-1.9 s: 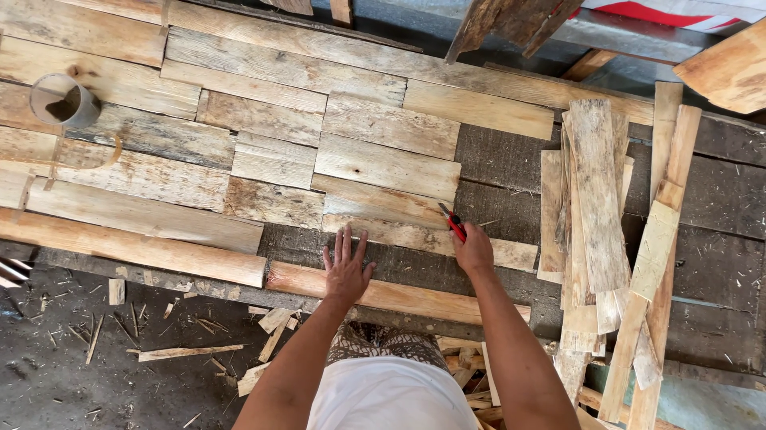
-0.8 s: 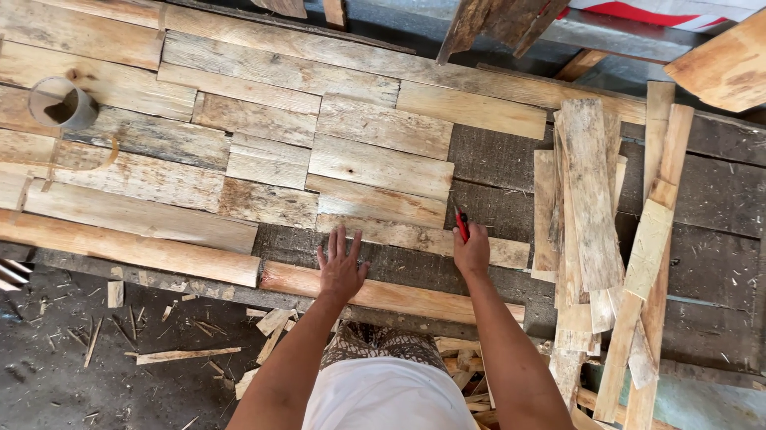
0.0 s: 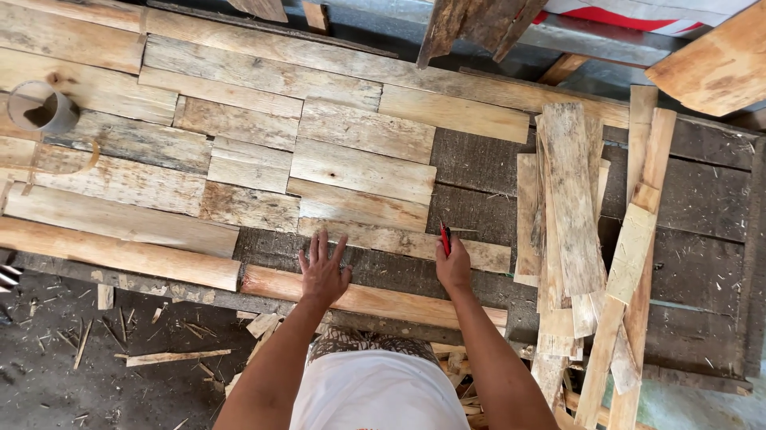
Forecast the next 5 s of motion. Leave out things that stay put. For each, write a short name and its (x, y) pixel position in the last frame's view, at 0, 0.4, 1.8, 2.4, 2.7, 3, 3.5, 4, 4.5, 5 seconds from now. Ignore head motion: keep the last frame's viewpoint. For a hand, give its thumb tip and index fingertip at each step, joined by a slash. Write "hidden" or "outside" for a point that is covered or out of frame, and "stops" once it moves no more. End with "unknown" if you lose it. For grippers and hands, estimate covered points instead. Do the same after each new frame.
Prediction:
red utility knife: (445, 238) (428, 234) (318, 225) (318, 225) (316, 224) (318, 226) (326, 227) (336, 229) (343, 231) (354, 234)
right hand: (438, 242)/(440, 240) (423, 240)/(428, 237) (334, 233)/(324, 218) (333, 233)/(324, 218) (336, 234)/(321, 218) (342, 236)/(324, 218) (349, 235)/(333, 219) (364, 240)/(343, 220) (367, 240)/(350, 223) (378, 242)/(362, 227)

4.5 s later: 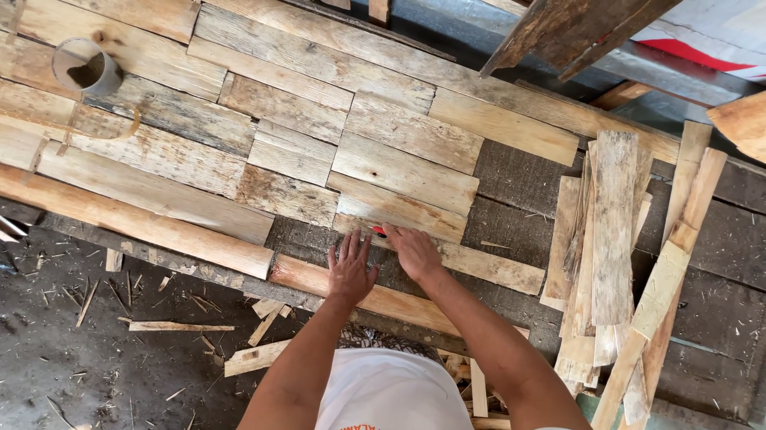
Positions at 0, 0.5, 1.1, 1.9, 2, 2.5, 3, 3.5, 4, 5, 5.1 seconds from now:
red utility knife: (379, 231) (391, 234) (405, 238) (419, 242) (419, 242) (417, 245) (395, 235) (397, 236) (414, 241) (432, 250) (431, 251)
left hand: (377, 266)/(367, 234) (380, 265)/(368, 233) (378, 264)/(366, 231) (396, 247)/(380, 218) (395, 248)/(372, 220) (389, 248)/(368, 223) (385, 245)/(364, 220) (384, 246)/(364, 220) (384, 246)/(365, 221) stops
right hand: (403, 243)/(387, 223) (413, 245)/(398, 228) (428, 247)/(412, 230) (438, 250)/(425, 233) (439, 252)/(425, 234) (433, 253)/(424, 237) (410, 244)/(402, 227) (417, 246)/(404, 230) (436, 252)/(422, 235) (453, 260)/(440, 243) (450, 260)/(439, 243)

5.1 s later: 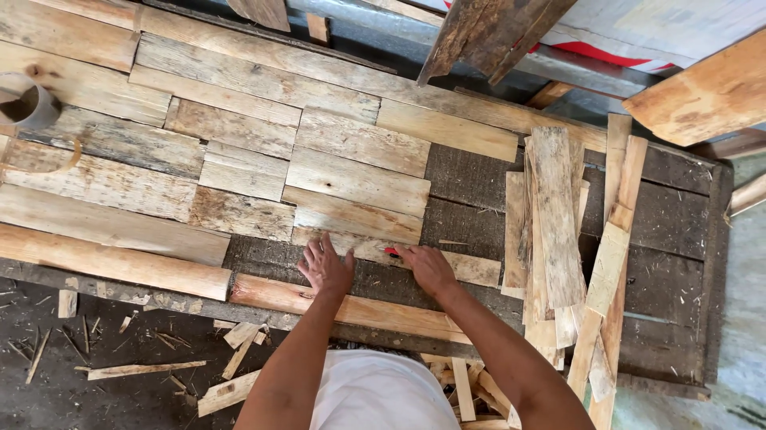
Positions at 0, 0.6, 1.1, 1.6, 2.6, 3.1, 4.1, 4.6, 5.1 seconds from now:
red utility knife: (391, 251) (390, 253) (394, 251) (399, 250) (430, 256) (436, 259) (438, 257) (441, 258) (449, 259)
left hand: (351, 253)/(322, 232) (369, 265)/(353, 236) (376, 253)/(359, 234) (377, 251)/(359, 233) (377, 252)/(359, 233) (385, 256)/(375, 237) (405, 265)/(409, 245) stops
right hand: (411, 257)/(398, 243) (416, 264)/(397, 245) (418, 259)/(401, 244) (419, 258)/(405, 243) (455, 264)/(436, 248) (460, 269)/(443, 253) (466, 268)/(445, 251) (468, 266)/(447, 251) (473, 269)/(454, 253)

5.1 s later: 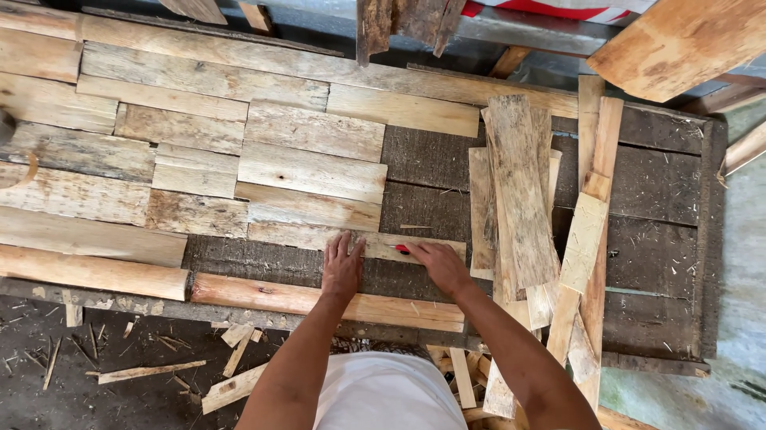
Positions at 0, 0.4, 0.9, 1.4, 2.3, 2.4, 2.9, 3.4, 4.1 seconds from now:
red utility knife: (402, 248) (401, 251) (371, 256) stops
right hand: (428, 257)/(407, 241) (403, 269)/(406, 242) (369, 276)/(382, 245) (369, 274)/(383, 244) (365, 270)/(378, 241) (365, 270)/(378, 241) (365, 271)/(378, 242) (363, 279)/(376, 248) (367, 266)/(381, 239)

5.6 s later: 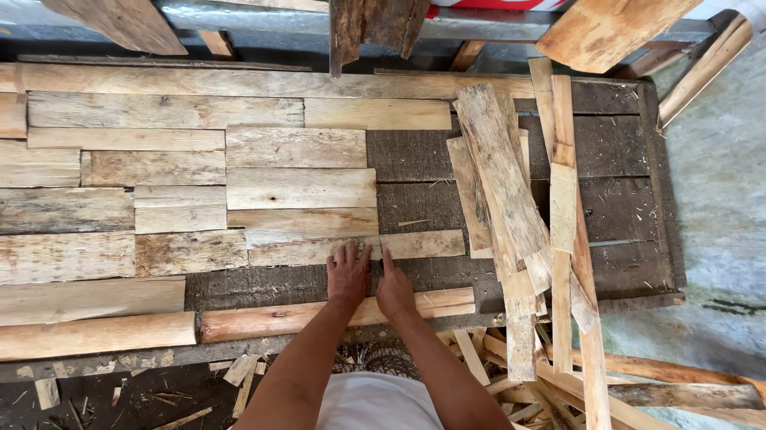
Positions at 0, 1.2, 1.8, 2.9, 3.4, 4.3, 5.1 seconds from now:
red utility knife: (382, 254) (371, 234) (382, 224) (380, 309) (391, 247) stops
thin wood sliver: hidden hidden (330, 221) (352, 343) hidden hidden hidden
left hand: (366, 274)/(367, 243) (366, 269)/(362, 246) (365, 269)/(361, 241) (319, 273)/(315, 271) (320, 281)/(311, 257) stops
right hand: (382, 277)/(388, 247) (373, 242)/(378, 231) (377, 235)/(380, 235) (386, 321)/(383, 319) (389, 262)/(399, 249) (388, 259)/(396, 244) (388, 257)/(395, 244)

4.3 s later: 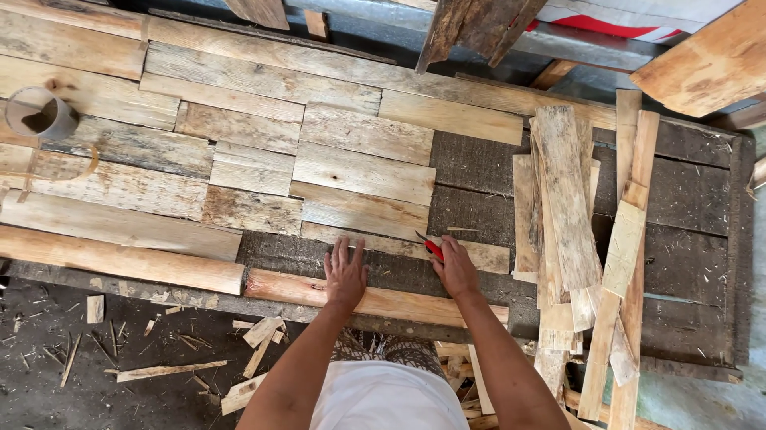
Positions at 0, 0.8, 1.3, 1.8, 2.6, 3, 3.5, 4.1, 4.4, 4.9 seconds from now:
red utility knife: (433, 248) (431, 248) (432, 247) (432, 249) (432, 252) (434, 252) (447, 234) (438, 217) (438, 219) (431, 215)
left hand: (365, 265)/(360, 238) (364, 264)/(359, 239) (363, 250)/(352, 220) (363, 251)/(352, 220) (363, 251)/(353, 220) (362, 251)/(352, 220) (363, 252)/(352, 220) (363, 252)/(352, 220) (363, 250)/(351, 219) (360, 241)/(345, 216)
right hand: (431, 260)/(442, 248) (431, 259)/(441, 248) (431, 260)/(441, 252) (437, 259)/(443, 249) (440, 262)/(442, 250) (441, 262)/(441, 247) (434, 242)/(445, 238) (419, 233)/(438, 231) (421, 234)/(437, 232) (413, 238)/(433, 229)

